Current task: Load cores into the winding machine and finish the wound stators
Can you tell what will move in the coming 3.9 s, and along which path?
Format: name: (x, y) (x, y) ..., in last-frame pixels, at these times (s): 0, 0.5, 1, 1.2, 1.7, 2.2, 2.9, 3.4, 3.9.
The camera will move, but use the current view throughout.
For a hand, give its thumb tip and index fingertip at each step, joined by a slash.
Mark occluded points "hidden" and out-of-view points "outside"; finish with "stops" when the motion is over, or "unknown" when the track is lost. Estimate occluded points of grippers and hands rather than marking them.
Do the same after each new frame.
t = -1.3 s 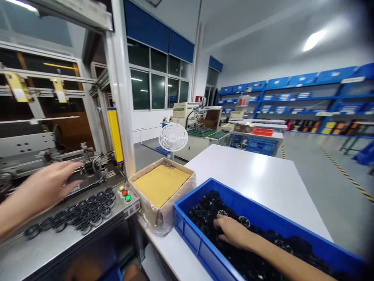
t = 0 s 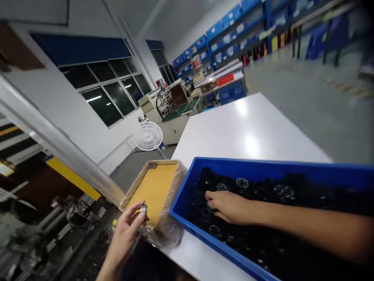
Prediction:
steel stator core: (143, 210) outside outside outside outside outside outside outside outside
left hand: (146, 210)/(146, 201) outside outside outside outside/(173, 262) outside outside outside outside
right hand: (216, 209)/(214, 214) outside outside outside (206, 196)/(207, 192) (210, 217)/(211, 213) outside outside outside

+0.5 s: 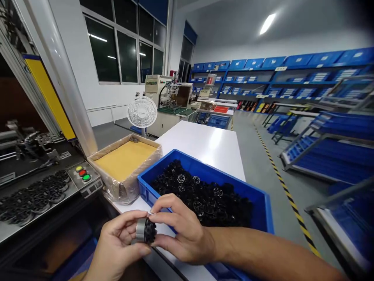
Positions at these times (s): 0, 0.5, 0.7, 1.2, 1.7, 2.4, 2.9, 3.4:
steel stator core: (141, 230) (143, 231) (144, 233) (128, 217) (123, 232) (142, 234) stops
black plastic end cap: (150, 231) (151, 232) (151, 234) (129, 220) (118, 235) (135, 235) (133, 237) (133, 236)
left hand: (151, 251)/(146, 216) (155, 246)/(148, 215) (156, 251)/(149, 219) (125, 220)/(128, 205) (127, 240)/(128, 217) (150, 247)/(146, 218) stops
right hand: (154, 246)/(150, 223) (154, 244)/(150, 221) (154, 250)/(149, 225) (170, 175)/(172, 173) (165, 190)/(166, 188) (151, 237)/(151, 238) (149, 243)/(144, 221) (151, 243)/(143, 224)

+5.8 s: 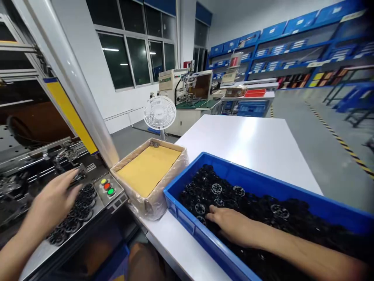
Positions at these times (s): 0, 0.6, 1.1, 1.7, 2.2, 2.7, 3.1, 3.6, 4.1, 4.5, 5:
steel stator core: hidden hidden (154, 161) (151, 274) outside outside outside outside outside outside outside
black plastic end cap: hidden hidden hidden (174, 268) outside outside outside outside outside outside outside
left hand: (93, 176)/(93, 162) (159, 147)/(158, 144) (158, 160)/(157, 158) outside/(157, 251) outside/(171, 280) outside/(172, 275) outside/(171, 279) outside/(175, 276) outside/(155, 255) outside/(147, 270) outside

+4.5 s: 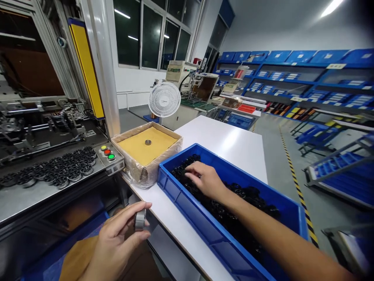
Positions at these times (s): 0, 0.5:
steel stator core: (141, 219) (162, 231)
black plastic end cap: (135, 220) (156, 231)
left hand: (149, 230)/(148, 205) (176, 249)/(166, 215)
right hand: (185, 177)/(184, 176) (178, 232)/(169, 224)

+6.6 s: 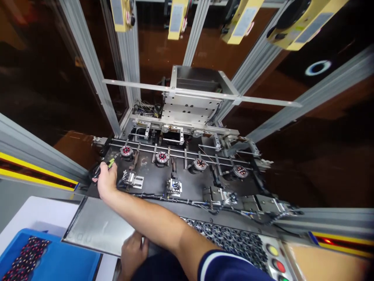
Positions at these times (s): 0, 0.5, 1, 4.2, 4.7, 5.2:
green-handled wire cutters: hidden hidden (99, 175) (257, 192) (254, 189) (170, 232)

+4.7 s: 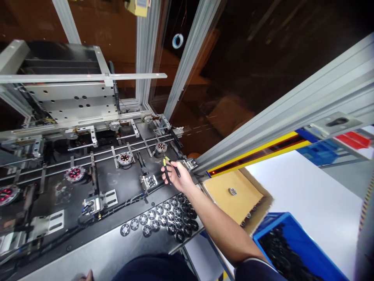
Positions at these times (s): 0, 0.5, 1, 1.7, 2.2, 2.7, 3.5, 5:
green-handled wire cutters: (168, 165) (108, 263) (101, 268) (101, 262) stops
red-wire wound stator: (6, 194) (6, 194) (6, 194) (5, 205) (21, 199) (21, 237) outside hidden
red-wire wound stator: (75, 174) (75, 174) (75, 174) (74, 182) (79, 179) (78, 179) outside hidden
right hand: (169, 159)/(164, 164) outside/(112, 267) outside/(106, 264) (73, 190)/(66, 184) (77, 189)/(70, 184) (72, 187)/(68, 182) outside (158, 151)/(156, 146)

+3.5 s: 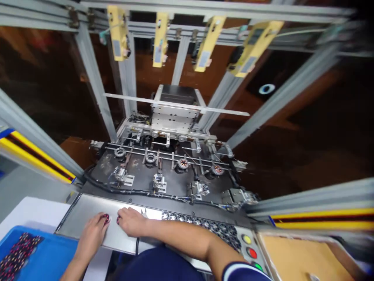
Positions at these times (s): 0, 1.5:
left hand: (111, 219)/(111, 220) (185, 162)/(187, 158)
right hand: (122, 227)/(123, 226) (216, 167)/(214, 163)

